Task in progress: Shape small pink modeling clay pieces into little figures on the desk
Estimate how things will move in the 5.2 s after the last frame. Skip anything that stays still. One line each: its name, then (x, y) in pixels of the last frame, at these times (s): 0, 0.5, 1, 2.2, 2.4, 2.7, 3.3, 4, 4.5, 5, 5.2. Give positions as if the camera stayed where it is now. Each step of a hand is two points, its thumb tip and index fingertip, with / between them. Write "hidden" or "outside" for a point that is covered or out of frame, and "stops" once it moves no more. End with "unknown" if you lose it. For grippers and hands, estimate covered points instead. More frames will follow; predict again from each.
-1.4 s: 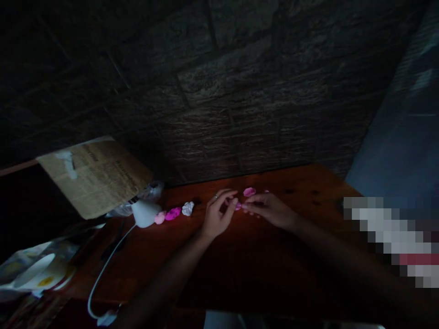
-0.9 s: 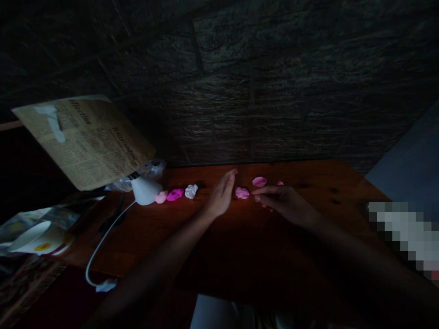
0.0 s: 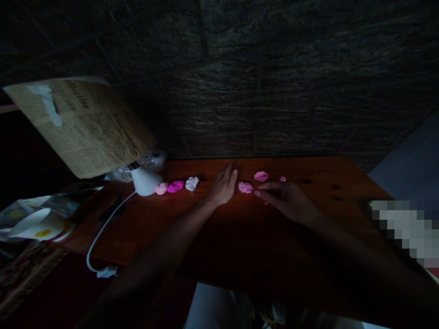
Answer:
tiny bit of pink clay: hidden hidden hidden (253, 203) (252, 207) hidden hidden (250, 185) (253, 186) (258, 183) (258, 183)
left hand: (237, 170)/(234, 166) (237, 169)/(241, 167) (260, 191)/(262, 184) (256, 185)/(251, 185) (251, 177)/(253, 181) (255, 182)/(250, 185) (256, 180)/(252, 185) (252, 174)/(252, 196) (254, 176)/(256, 197) (259, 184)/(257, 190) (260, 185)/(258, 187)
right hand: (255, 193)/(254, 197) (262, 182)/(256, 185) (257, 187)/(252, 189) (252, 204)/(255, 213) (252, 208)/(249, 213) (243, 224)/(240, 227) (248, 212)/(247, 216) (254, 191)/(253, 187) (256, 191)/(251, 191) (257, 188)/(254, 189) (257, 187)/(254, 189)

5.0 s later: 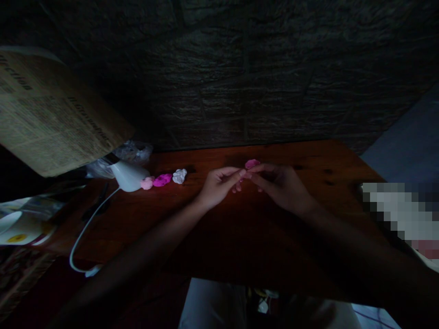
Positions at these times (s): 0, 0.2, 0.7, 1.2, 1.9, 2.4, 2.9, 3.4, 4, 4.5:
left hand: (248, 172)/(247, 179) (248, 174)/(247, 176) (242, 169)/(244, 170) (243, 170)/(242, 173) (244, 172)/(245, 171) (243, 169)/(242, 174) (245, 171)/(244, 176) stops

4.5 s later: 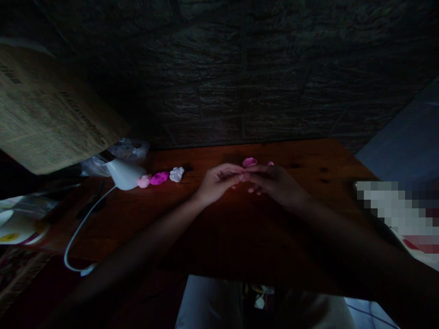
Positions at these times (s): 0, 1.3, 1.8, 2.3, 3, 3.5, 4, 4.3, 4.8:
left hand: (244, 179)/(243, 172) (246, 182)/(246, 166) (241, 174)/(238, 161) (247, 173)/(246, 162) (275, 171)/(271, 158) (272, 172)/(273, 162) (272, 172)/(271, 171) stops
right hand: (243, 175)/(238, 175) (242, 174)/(242, 172) (262, 154)/(261, 156) (280, 144)/(282, 140) (281, 144)/(282, 144) (274, 155)/(274, 152) (272, 163)/(271, 165) (270, 164)/(270, 170) (269, 165)/(269, 170)

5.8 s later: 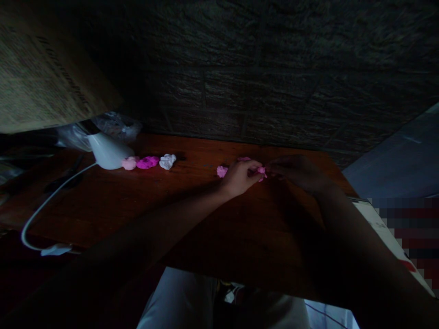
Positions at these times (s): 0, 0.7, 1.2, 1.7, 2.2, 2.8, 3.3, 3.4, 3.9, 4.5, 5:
right hand: (264, 168)/(264, 174) (265, 167)/(265, 174) (263, 167)/(265, 175) (261, 168)/(265, 176) (265, 171)/(264, 172) (265, 170)/(263, 163) stops

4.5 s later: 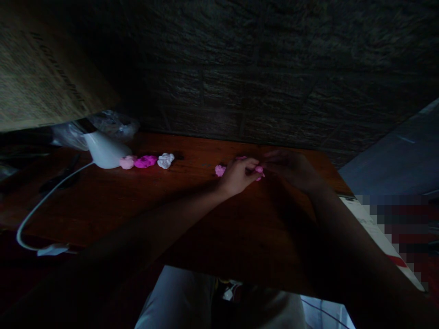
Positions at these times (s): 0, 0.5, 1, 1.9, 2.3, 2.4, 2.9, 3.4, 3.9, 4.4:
left hand: (262, 174)/(263, 170) (262, 175)/(262, 170) (262, 175)/(262, 170) (262, 176)/(263, 170) (262, 176)/(261, 162) (261, 173)/(258, 161) (245, 154)/(246, 145) (242, 160)/(246, 158) (244, 170)/(247, 168) (241, 166)/(243, 166)
right hand: (261, 167)/(262, 159) (259, 168)/(262, 162) (258, 168)/(262, 163) (265, 169)/(261, 171) (265, 172)/(262, 174) (265, 172)/(262, 175) (267, 170)/(261, 173) (272, 160)/(266, 163) (259, 158)/(253, 160) (271, 154)/(266, 157)

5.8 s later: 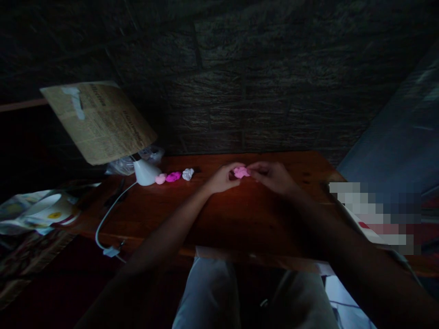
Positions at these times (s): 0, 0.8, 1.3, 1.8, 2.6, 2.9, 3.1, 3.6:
left hand: (240, 181)/(246, 167) (244, 184)/(246, 178) (239, 178)/(243, 164) (242, 179)/(246, 168) (245, 178)/(244, 170) (244, 177)/(246, 172) (243, 179)/(245, 174) (239, 176)/(240, 174)
right hand: (250, 171)/(246, 171) (246, 179)/(239, 178) (248, 170)/(245, 165) (249, 172)/(244, 172) (247, 174)/(243, 174) (248, 175)/(244, 175) (247, 177)/(242, 178) (243, 176)/(239, 176)

